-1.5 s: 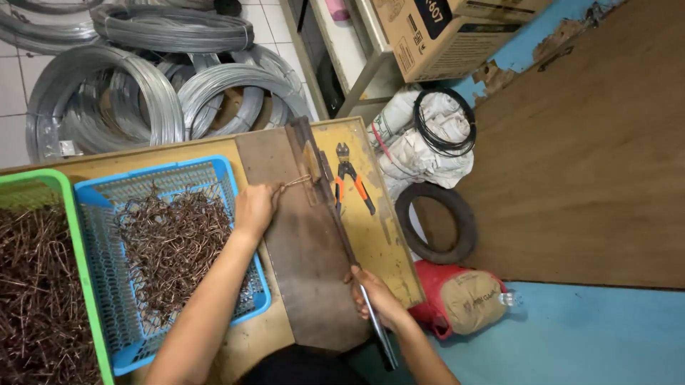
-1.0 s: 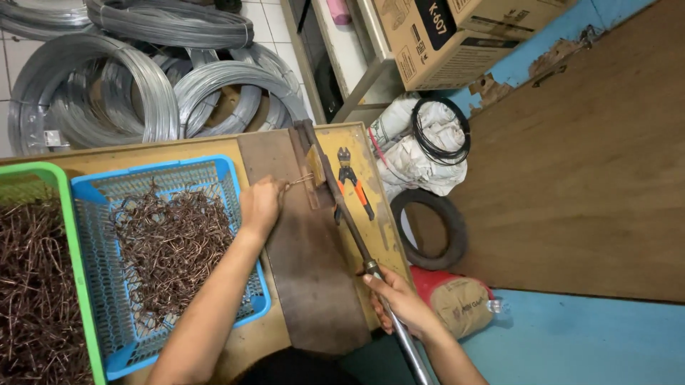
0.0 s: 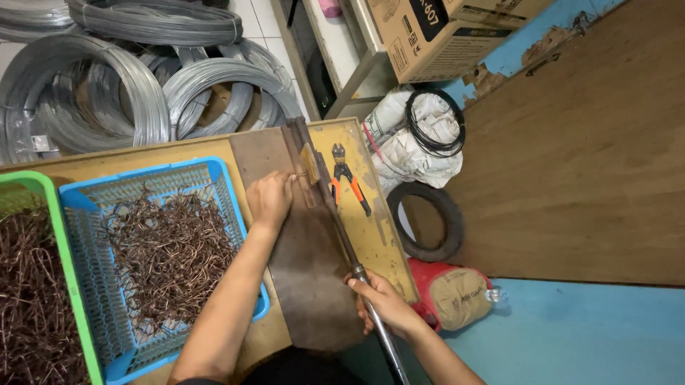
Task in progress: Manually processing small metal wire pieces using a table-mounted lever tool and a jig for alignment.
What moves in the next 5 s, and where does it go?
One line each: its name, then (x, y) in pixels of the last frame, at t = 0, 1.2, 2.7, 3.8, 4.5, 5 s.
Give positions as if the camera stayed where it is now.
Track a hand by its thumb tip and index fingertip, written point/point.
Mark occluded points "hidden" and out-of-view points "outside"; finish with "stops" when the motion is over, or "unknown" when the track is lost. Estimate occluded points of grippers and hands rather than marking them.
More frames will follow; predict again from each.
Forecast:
metal lever with chrome handle: (359, 272) (358, 272) (348, 265) (343, 262) stops
left hand: (290, 177)/(290, 180) (298, 176)/(299, 177) (307, 174)/(303, 173) stops
right hand: (350, 281)/(345, 282) (349, 284)/(351, 286) (343, 229)/(341, 272) (339, 234)/(342, 270) stops

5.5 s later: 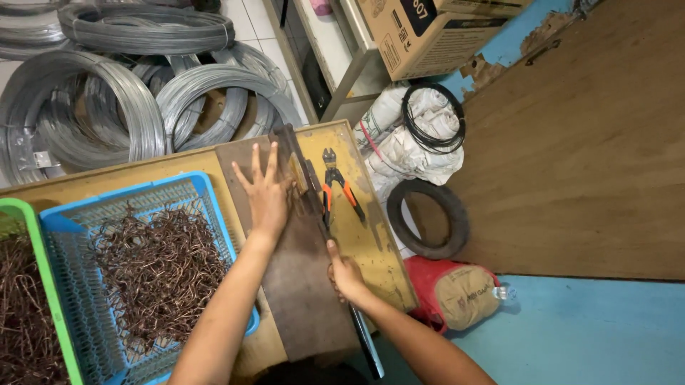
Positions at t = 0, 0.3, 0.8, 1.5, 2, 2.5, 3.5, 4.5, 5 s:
metal lever with chrome handle: (338, 269) (339, 267) (341, 270) (357, 264) (359, 264) (353, 273) (335, 273) stops
small copper wire piece: hidden hidden (296, 186) (299, 193) (302, 194) (296, 215) (217, 269) hidden hidden
left hand: (296, 185)/(293, 181) (297, 185)/(294, 180) (295, 186)/(291, 183) (295, 192)/(293, 191) (298, 200)/(294, 198) (292, 222)/(285, 220) (207, 281)/(204, 277) (37, 375)/outside (33, 378)/outside
right hand: (329, 241)/(331, 282) (331, 240)/(333, 280) (329, 266)/(340, 264) (338, 254)/(353, 249) (338, 251)/(351, 246) (336, 264)/(350, 258) (224, 258)/(220, 241) (27, 344)/(1, 331) outside

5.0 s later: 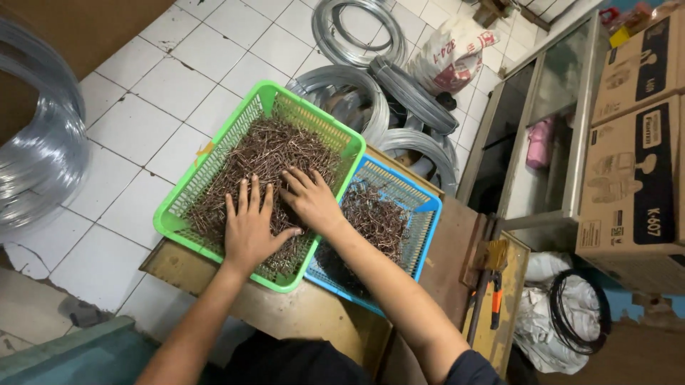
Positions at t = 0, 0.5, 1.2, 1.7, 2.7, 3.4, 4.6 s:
metal lever with chrome handle: (471, 339) (471, 339) (471, 339) (471, 339) (474, 358) (524, 365) (525, 364)
small copper wire piece: hidden hidden (359, 194) (443, 236) (464, 255) (461, 258) (472, 256)
left hand: (303, 229)/(271, 186) (296, 202)/(282, 178) (344, 197)/(349, 191) (434, 235)/(438, 233) (456, 251)/(453, 247) (451, 252)/(451, 250) (467, 254)/(465, 252)
right hand: (289, 199)/(279, 192) (296, 175)/(295, 167) (371, 194)/(366, 192) (451, 237)/(444, 234) (452, 343)/(459, 347) (494, 345)/(504, 352) (493, 345)/(497, 353)

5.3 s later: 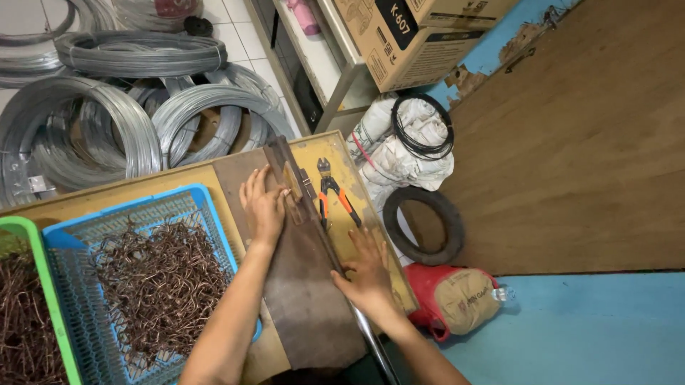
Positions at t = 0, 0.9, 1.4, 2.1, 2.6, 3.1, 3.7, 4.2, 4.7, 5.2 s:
left hand: (285, 190)/(286, 188) (292, 189)/(286, 186) (292, 191)/(288, 186) (292, 189)/(288, 186) (289, 191)/(290, 179) (288, 191)/(294, 173) (290, 190)/(290, 187) (288, 187)/(295, 175) (289, 189)/(288, 189) (289, 192)/(287, 190)
right hand: (331, 273)/(336, 273) (338, 243)/(314, 290) (334, 242)/(331, 290) (332, 242)/(337, 284) (330, 247)/(335, 286) (334, 253)/(336, 287) (333, 249)/(336, 285) (331, 248)/(337, 285) (329, 250)/(333, 287) (328, 272)/(341, 272)

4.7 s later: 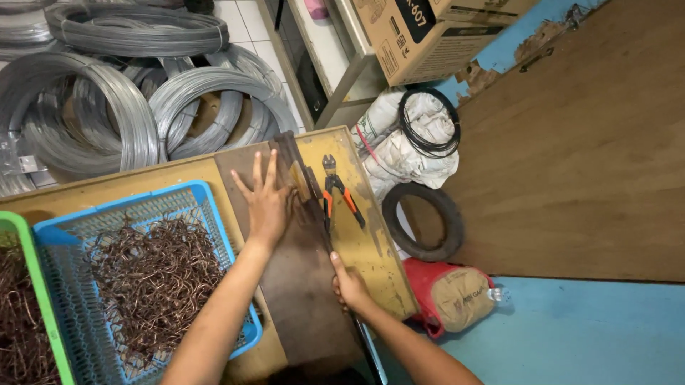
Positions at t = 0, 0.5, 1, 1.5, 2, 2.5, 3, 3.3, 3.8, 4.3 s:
metal lever with chrome handle: (342, 280) (342, 279) (352, 280) (360, 274) (361, 273) (363, 276) (354, 287) (348, 286) (343, 288) (342, 292)
small copper wire piece: hidden hidden (296, 195) (301, 200) (302, 201) (307, 209) (290, 221) (288, 225) (282, 251) (205, 320)
left hand: (294, 190)/(293, 189) (295, 192)/(292, 190) (295, 195)/(292, 192) (297, 203)/(294, 201) (301, 203)/(299, 200) (305, 213)/(302, 210) (281, 227)/(278, 223) (280, 232)/(277, 230) (276, 257)/(273, 254) (193, 338)/(190, 333)
right hand: (333, 254)/(335, 291) (331, 275)/(344, 276) (341, 276)/(354, 277) (344, 266)/(359, 269) (348, 266)/(360, 269) (349, 269)/(360, 270) (339, 274)/(352, 276) (337, 275)/(348, 273) (323, 256)/(332, 241) (215, 310)/(215, 296)

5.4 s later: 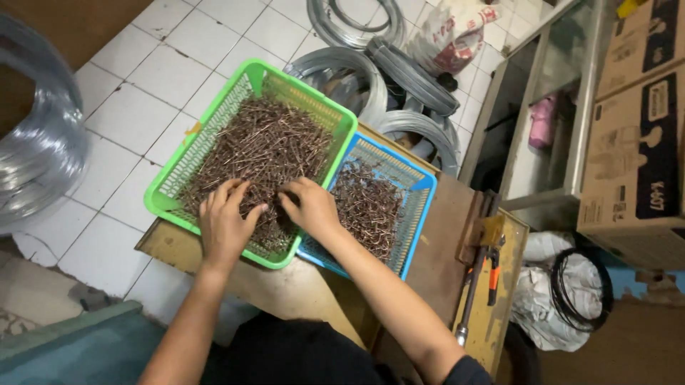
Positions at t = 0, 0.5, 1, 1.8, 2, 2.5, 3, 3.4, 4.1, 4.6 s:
metal lever with chrome handle: (462, 326) (462, 326) (462, 326) (462, 326) (462, 326) (459, 327) (455, 327) (491, 333) (496, 334) (467, 326)
small copper wire piece: hidden hidden (315, 181) (323, 195) (349, 199) (443, 230) (458, 231) (457, 229) (471, 234) (472, 233)
left hand: (265, 207)/(248, 184) (258, 208)/(249, 195) (292, 192)/(281, 177) (304, 199)/(309, 192) (333, 202)/(340, 195) (424, 226)/(426, 224) (454, 230)/(452, 229) (451, 225)/(451, 225) (467, 231)/(466, 228) (471, 233)/(470, 229)
right hand: (280, 198)/(280, 191) (276, 188)/(274, 184) (322, 173)/(316, 173) (341, 187)/(337, 193) (366, 190)/(362, 196) (461, 251)/(473, 247) (446, 320)/(450, 322) (476, 319)/(481, 324) (481, 320)/(485, 328) (457, 316)/(459, 324)

